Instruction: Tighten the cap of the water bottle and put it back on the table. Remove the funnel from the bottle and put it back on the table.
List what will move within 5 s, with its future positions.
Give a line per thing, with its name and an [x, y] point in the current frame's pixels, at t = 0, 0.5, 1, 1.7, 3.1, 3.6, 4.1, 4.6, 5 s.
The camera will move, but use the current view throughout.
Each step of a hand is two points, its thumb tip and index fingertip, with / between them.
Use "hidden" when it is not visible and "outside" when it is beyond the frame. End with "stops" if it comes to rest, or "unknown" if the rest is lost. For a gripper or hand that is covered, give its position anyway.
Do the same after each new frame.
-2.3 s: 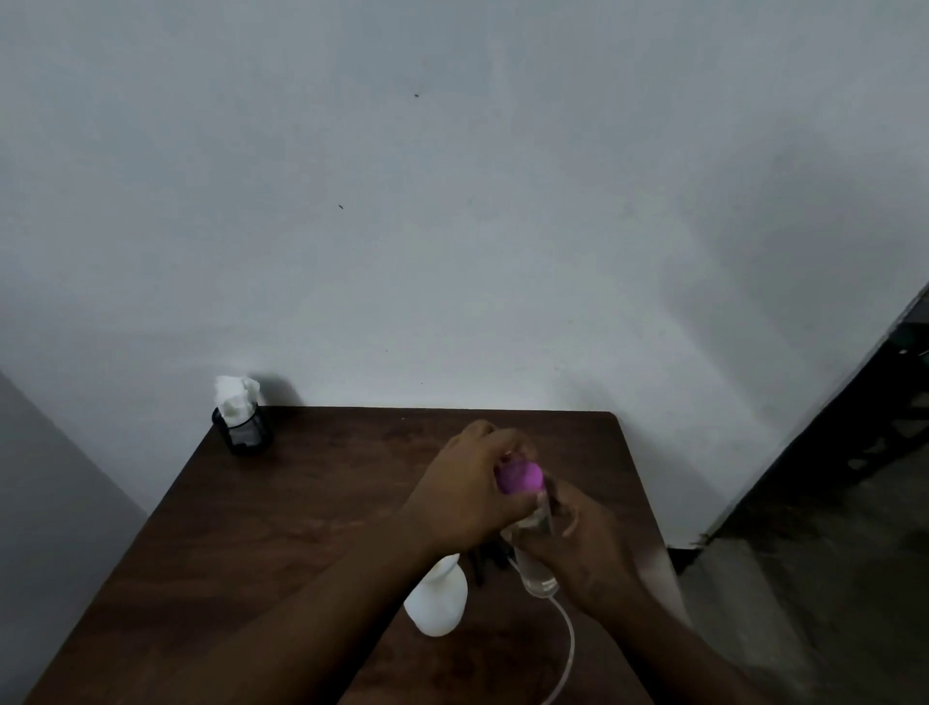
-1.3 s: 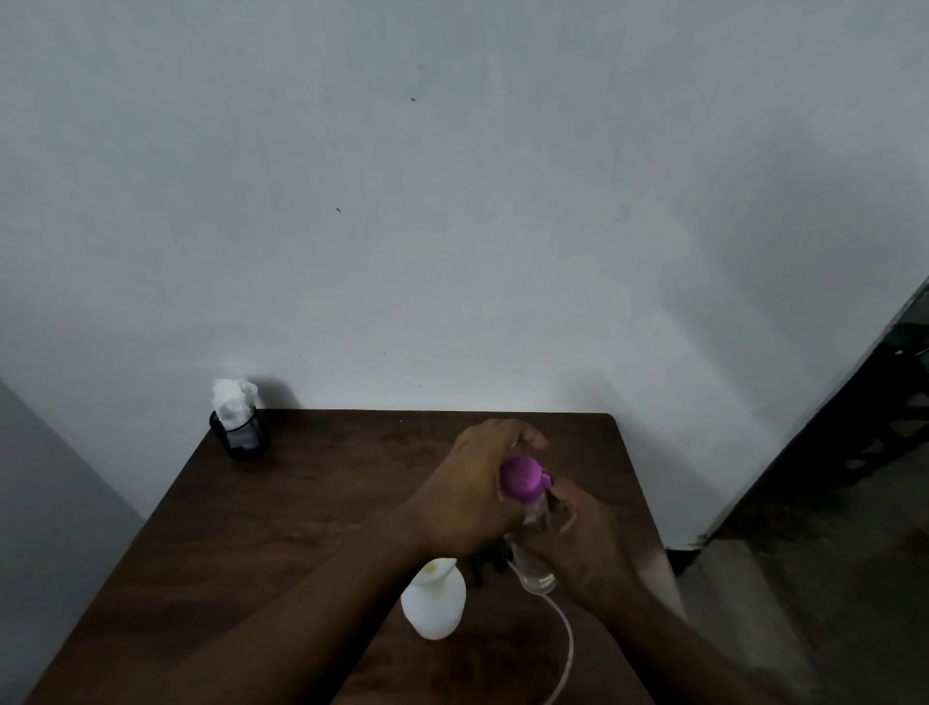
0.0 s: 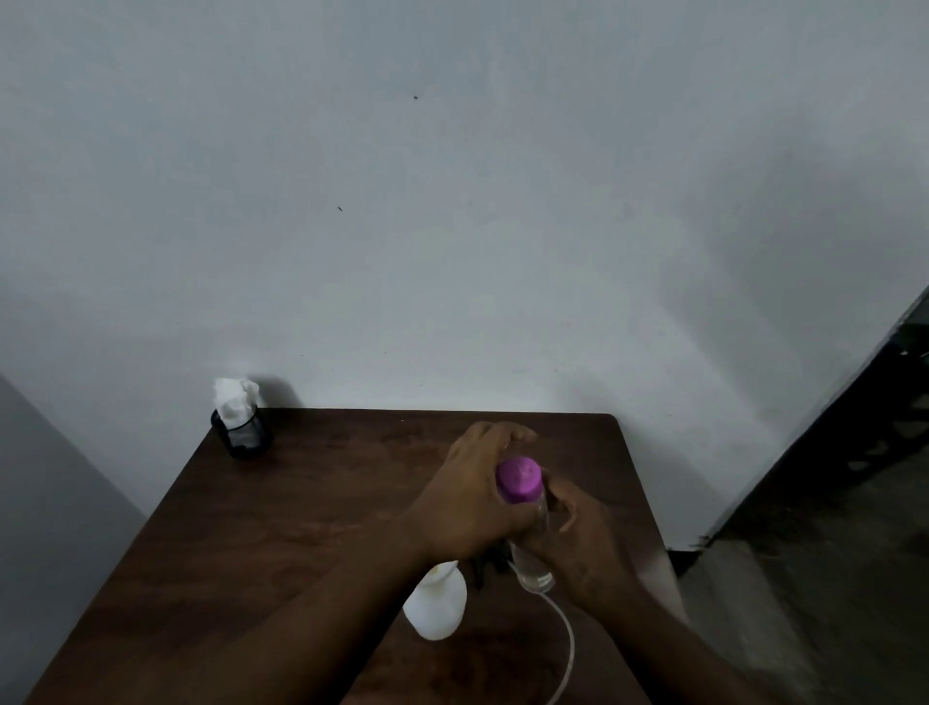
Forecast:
clear water bottle with purple cap: [530, 526] [529, 526] [513, 502] [352, 420] [322, 406] stops
small white funnel: [440, 570] [440, 570] [440, 570] [440, 570] [440, 570] [440, 570] [431, 547] [432, 511] [425, 450]
left hand: [546, 512]/[535, 439] [545, 497]/[516, 464] [524, 473]/[507, 429] [338, 399]/[335, 368] [342, 423]/[321, 376] [389, 544]/[395, 538] [381, 558]/[394, 537] [386, 508]/[393, 495] [393, 449]/[393, 444]
right hand: [499, 528]/[519, 500] [506, 537]/[517, 494] [495, 503]/[501, 474] [332, 419]/[340, 387] [425, 467]/[429, 455] [477, 540]/[460, 515] [462, 546]/[454, 538] [463, 510]/[453, 486] [444, 444]/[450, 437]

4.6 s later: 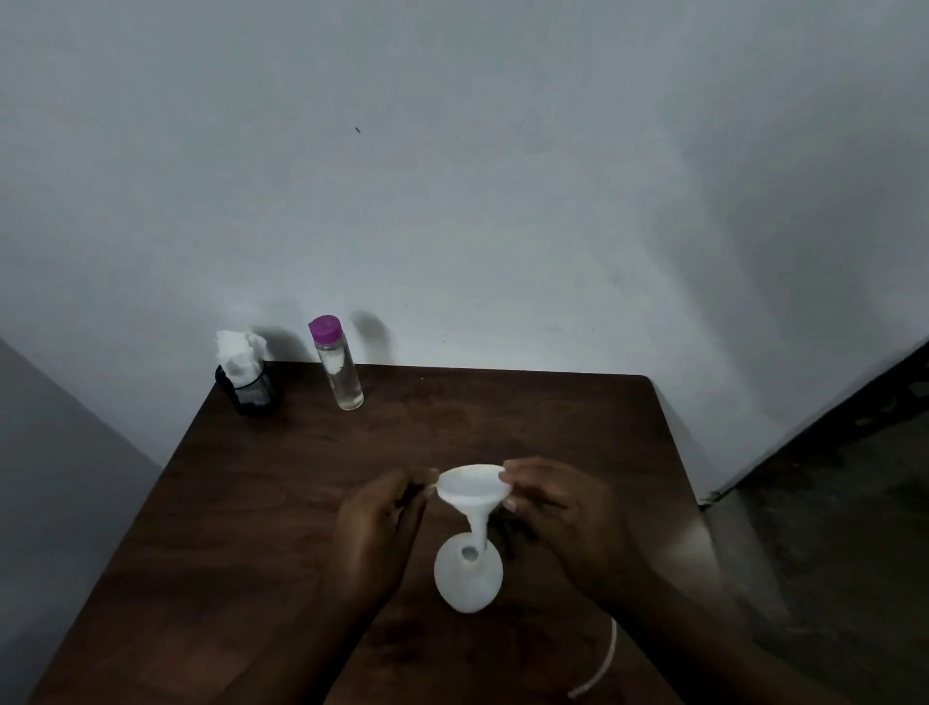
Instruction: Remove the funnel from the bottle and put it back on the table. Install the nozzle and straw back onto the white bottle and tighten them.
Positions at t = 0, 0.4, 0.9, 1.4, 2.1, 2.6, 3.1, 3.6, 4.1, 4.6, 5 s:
small white funnel: [473, 494] [457, 419] [431, 398] stops
black spray nozzle with straw: [514, 528] [514, 528] [514, 528] [514, 528] [520, 520] [525, 456] [561, 393] [576, 395] [583, 412] [524, 434] [480, 499]
left hand: [424, 493]/[433, 480] [423, 420]/[424, 415] [411, 395]/[409, 390] [404, 402]/[405, 391] [444, 522]/[452, 529] [440, 530]/[449, 543] [479, 571]/[476, 553] [474, 571]/[477, 556] [478, 559]/[465, 553] [489, 566]/[470, 544] [483, 560]/[464, 538]
right hand: [515, 500]/[505, 475] [481, 416]/[487, 407] [443, 392]/[447, 400] [448, 396]/[452, 405] [524, 536]/[547, 499] [527, 477]/[550, 461] [549, 416]/[577, 411] [557, 417]/[581, 415] [551, 426]/[581, 421] [496, 455]/[531, 438] [462, 525]/[484, 503]

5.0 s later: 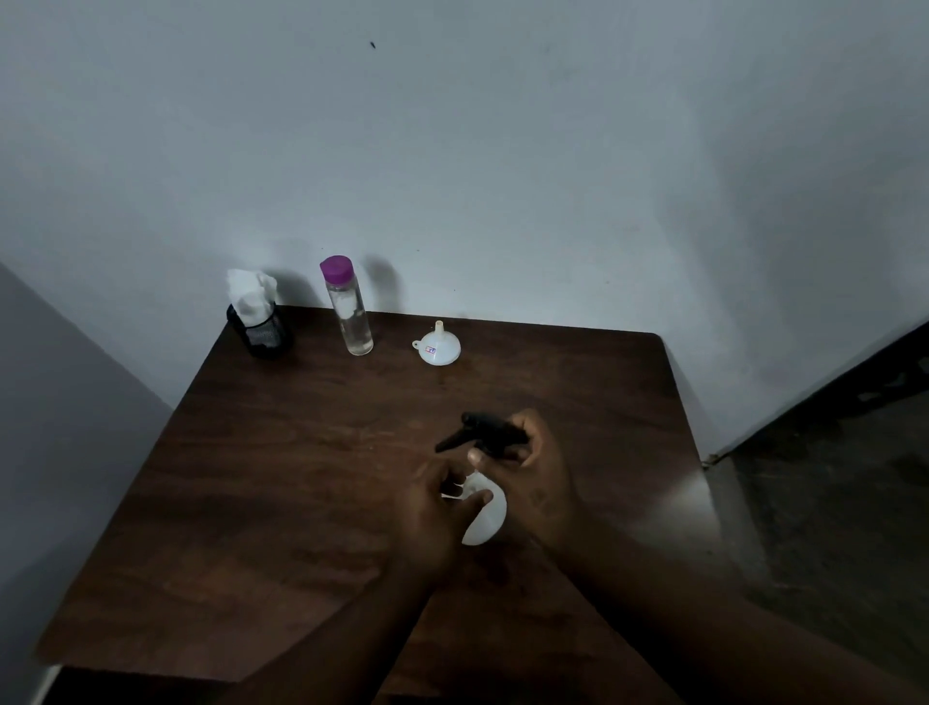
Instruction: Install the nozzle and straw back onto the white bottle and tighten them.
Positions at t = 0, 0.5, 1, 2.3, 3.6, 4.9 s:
black spray nozzle with straw: [489, 433] [475, 471] [475, 479] stops
left hand: [490, 491]/[472, 472] [483, 492]/[460, 470] [482, 496]/[469, 477] [479, 492]/[473, 473] stops
right hand: [472, 456]/[493, 437] [474, 490]/[488, 475] [472, 499]/[481, 479] [469, 493]/[472, 466] [462, 493]/[482, 479] [466, 499]/[479, 479]

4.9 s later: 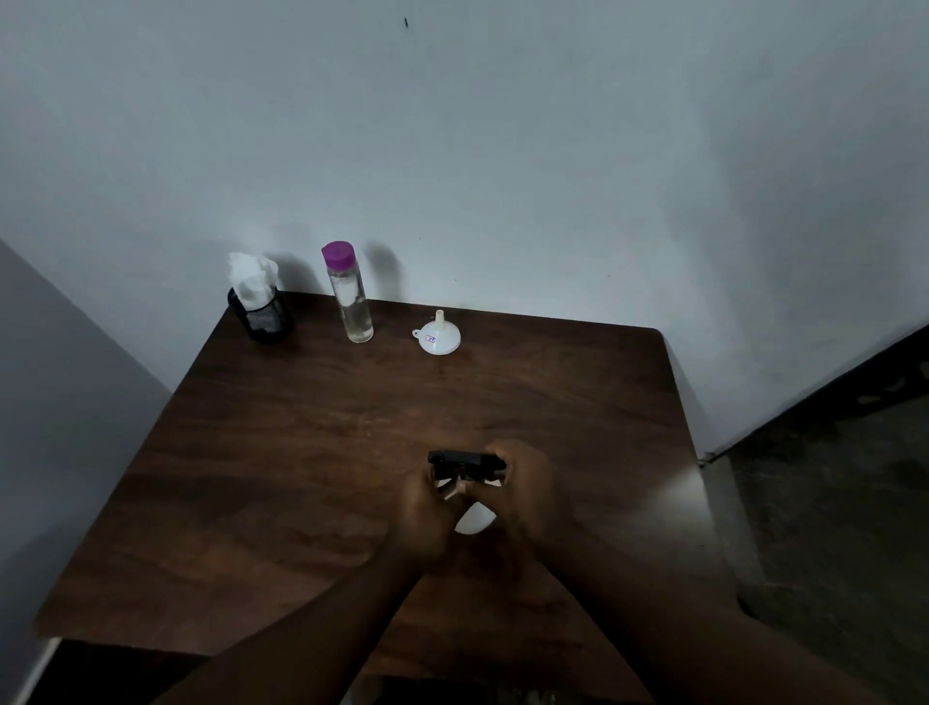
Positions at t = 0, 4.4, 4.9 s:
black spray nozzle with straw: [467, 465] [519, 435] [512, 366]
white plastic spray bottle: [473, 510] [511, 505] [512, 414]
right hand: [461, 485]/[475, 466] [500, 441]/[494, 442] [502, 406]/[530, 385]

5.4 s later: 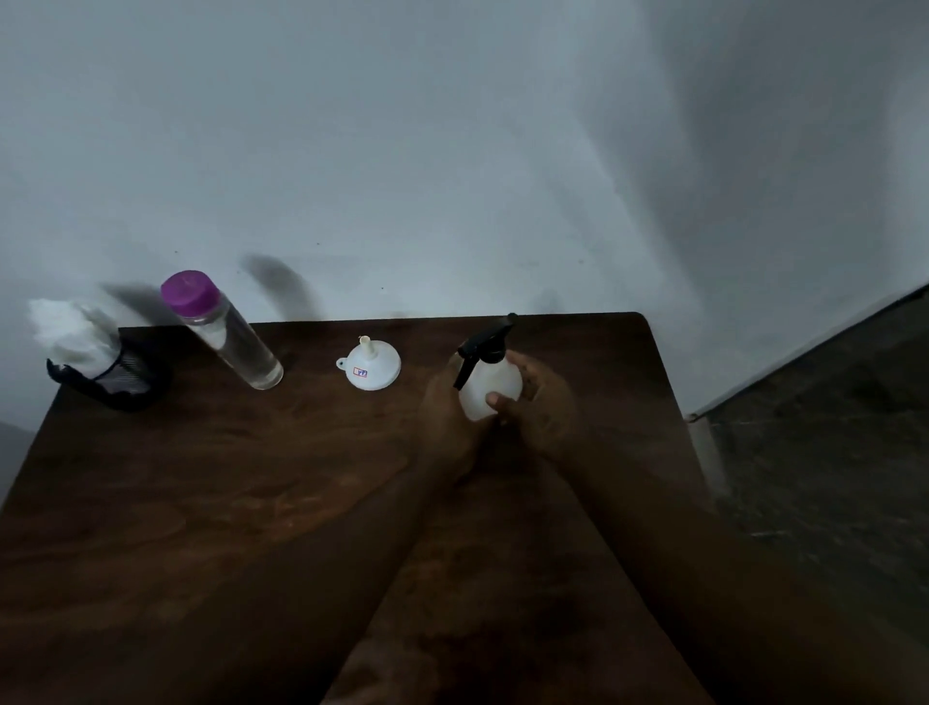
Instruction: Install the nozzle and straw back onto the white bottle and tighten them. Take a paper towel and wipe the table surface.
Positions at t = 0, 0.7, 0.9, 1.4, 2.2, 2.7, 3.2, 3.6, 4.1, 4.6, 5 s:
black spray nozzle with straw: [486, 345] [483, 306] stops
white plastic spray bottle: [491, 388] [478, 350] stops
folded white paper towel: hidden hidden hidden hidden hidden hidden [38, 357] [41, 363] [53, 375] [40, 361] [84, 383]
left hand: [500, 415]/[471, 373] [481, 379]/[459, 339] [482, 379]/[457, 345] [457, 414]/[425, 371] [116, 416]/[117, 406] [43, 360]/[30, 363] [30, 385]/[30, 388] [29, 396]/[30, 390] [76, 391]/[76, 376] [71, 377]/[68, 379] [74, 417]/[58, 419]
right hand: [484, 398]/[506, 359] [490, 355]/[487, 322] [491, 354]/[489, 322] [500, 386]/[503, 385] [125, 407]/[123, 411] [63, 359]/[74, 365] [70, 369]/[64, 350] [70, 378]/[65, 379] [55, 381]/[48, 384] [24, 340]/[23, 338] [123, 355]/[130, 349]

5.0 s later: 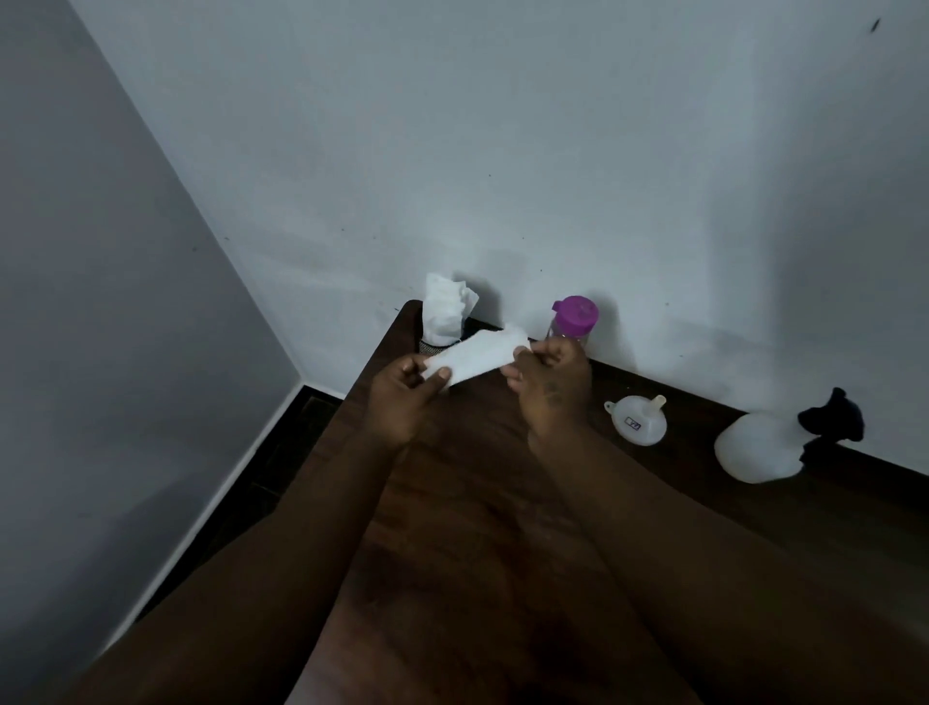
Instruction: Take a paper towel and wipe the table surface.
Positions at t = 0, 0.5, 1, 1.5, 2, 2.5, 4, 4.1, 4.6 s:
folded white paper towel: [476, 356] [471, 432] [476, 431] [546, 433] [552, 434] [490, 422] [702, 483] [714, 488] [788, 513]
left hand: [445, 376]/[438, 374] [434, 443]/[425, 419] [495, 485]/[481, 441] [551, 490]/[546, 430] [541, 488]/[552, 430] [488, 462]/[487, 424] [717, 541]/[708, 482] [730, 549]/[722, 487] [797, 583]/[791, 514]
right hand: [521, 348]/[531, 346] [520, 447]/[519, 432] [480, 481]/[479, 439] [540, 485]/[546, 442] [524, 499]/[547, 444] [483, 470]/[489, 434] [693, 537]/[698, 489] [706, 542]/[710, 494] [779, 569]/[785, 517]

